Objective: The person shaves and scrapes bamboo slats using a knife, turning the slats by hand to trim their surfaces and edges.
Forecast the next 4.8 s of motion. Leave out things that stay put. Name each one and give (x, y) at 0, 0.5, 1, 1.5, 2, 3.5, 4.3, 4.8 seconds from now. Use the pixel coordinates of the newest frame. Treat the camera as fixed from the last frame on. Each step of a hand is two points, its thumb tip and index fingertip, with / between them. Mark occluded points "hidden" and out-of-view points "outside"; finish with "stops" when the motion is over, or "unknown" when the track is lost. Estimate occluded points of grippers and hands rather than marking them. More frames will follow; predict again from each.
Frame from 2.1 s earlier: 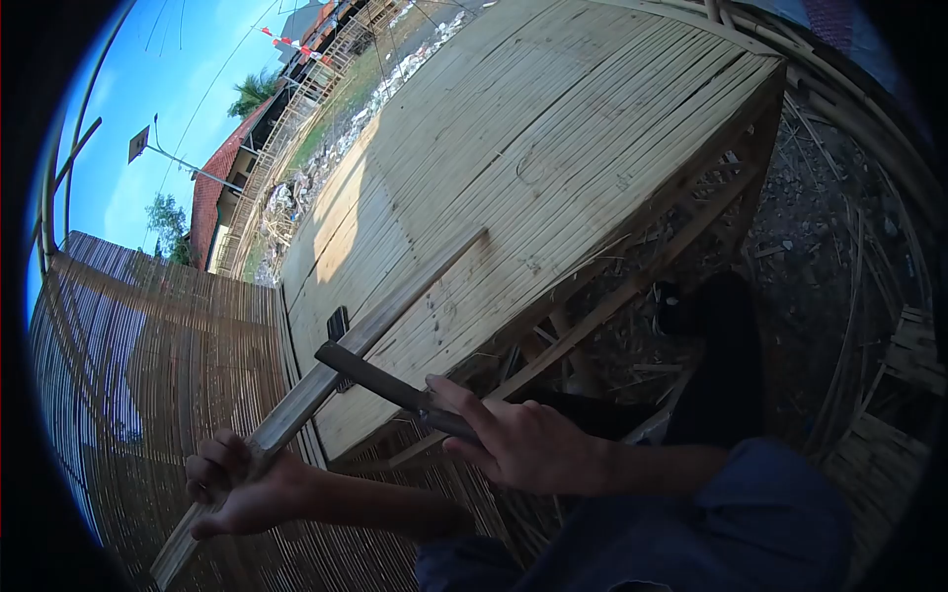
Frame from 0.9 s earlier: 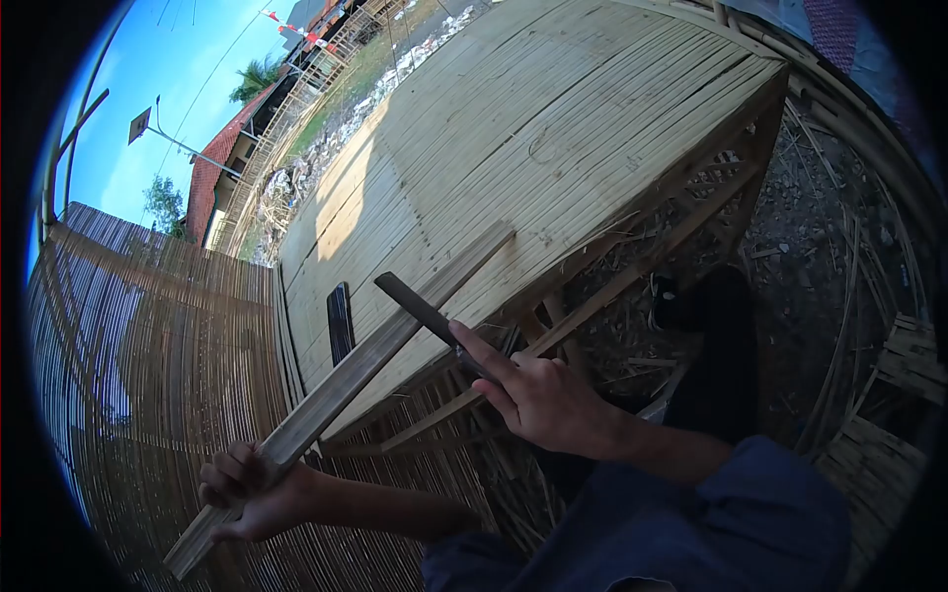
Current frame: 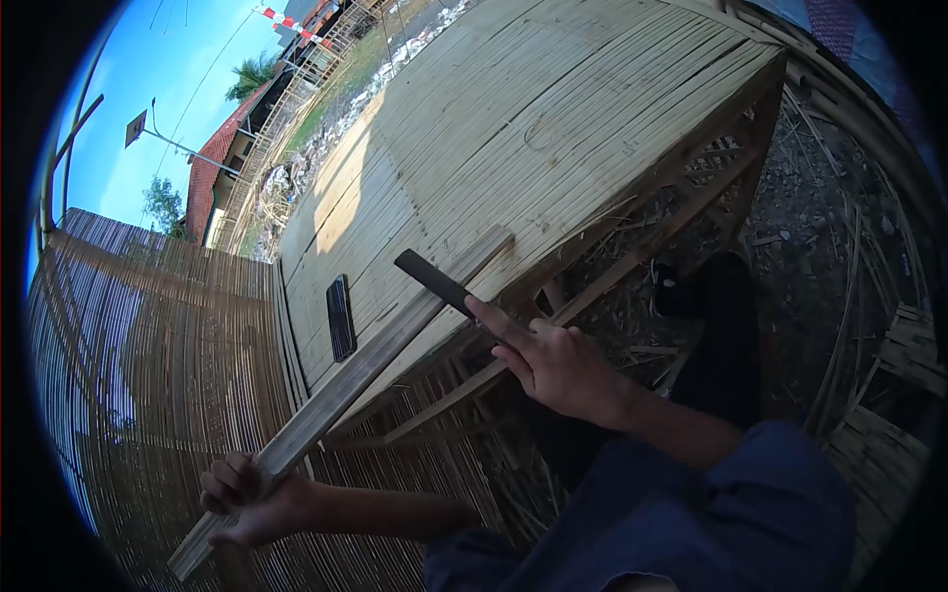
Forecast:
long bamboo slat: (350, 382) (356, 378) (360, 378) (357, 383) (353, 386) (347, 390) (352, 387) (351, 403)
broad-bladed knife: (468, 305) (453, 318) (467, 322) (461, 347) (466, 338) (502, 290) (501, 292) (486, 314)
right hand: (498, 353)/(479, 293) (483, 370)/(459, 306) (502, 368)/(477, 315) (507, 382)/(480, 321) (510, 373)/(488, 314) (530, 329)/(514, 276) (524, 337)/(513, 280) (516, 355)/(499, 297)

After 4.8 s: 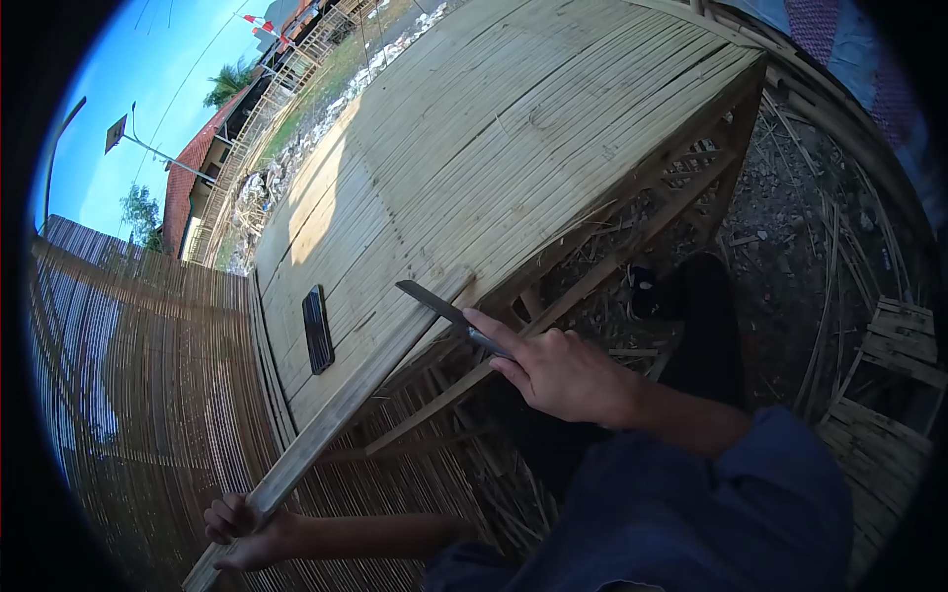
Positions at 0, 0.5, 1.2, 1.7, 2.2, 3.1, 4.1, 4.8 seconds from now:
long bamboo slat: (332, 416) (330, 427) (330, 442) (313, 421) (298, 409) (342, 180) (356, 145) (396, 152)
broad-bladed knife: (467, 323) (467, 332) (464, 342) (439, 346) (520, 307) (646, 163) (394, 118) (402, 103)
left hand: (214, 570)/(222, 532) (216, 582)/(224, 542) (223, 582)/(237, 560) (186, 562)/(185, 526) (168, 534)/(168, 491) (240, 255)/(263, 219) (288, 199)/(250, 246) (393, 143)/(408, 151)
right hand: (498, 363)/(480, 305) (498, 373)/(479, 319) (503, 380)/(481, 323) (471, 393)/(450, 327) (550, 349)/(538, 292) (629, 236)/(626, 193) (407, 104)/(397, 104) (405, 108)/(392, 78)

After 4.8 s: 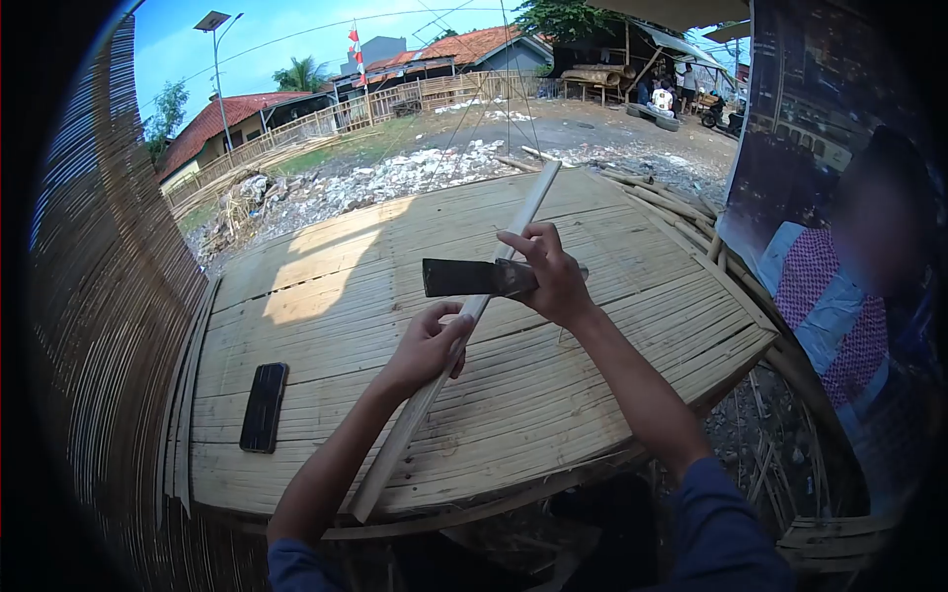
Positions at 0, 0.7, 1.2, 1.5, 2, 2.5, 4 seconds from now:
long bamboo slat: (467, 320) (415, 358) (429, 365) (434, 358) (435, 364) (437, 350) (451, 354)
broad-bladed knife: (499, 277) (455, 327) (468, 360) (474, 326) (486, 337) stops
left hand: (472, 312)/(473, 322) (412, 323)/(422, 351) (427, 328)/(443, 358) (427, 333)/(444, 361) (430, 326)/(445, 343) (419, 326)/(450, 345) (459, 359)/(464, 355)
right hand: (498, 283)/(506, 247) (444, 348)/(459, 318) (457, 390)/(483, 349) (452, 347)/(498, 330) (464, 362)/(504, 334) (466, 360)/(504, 334) (456, 357)/(503, 331)

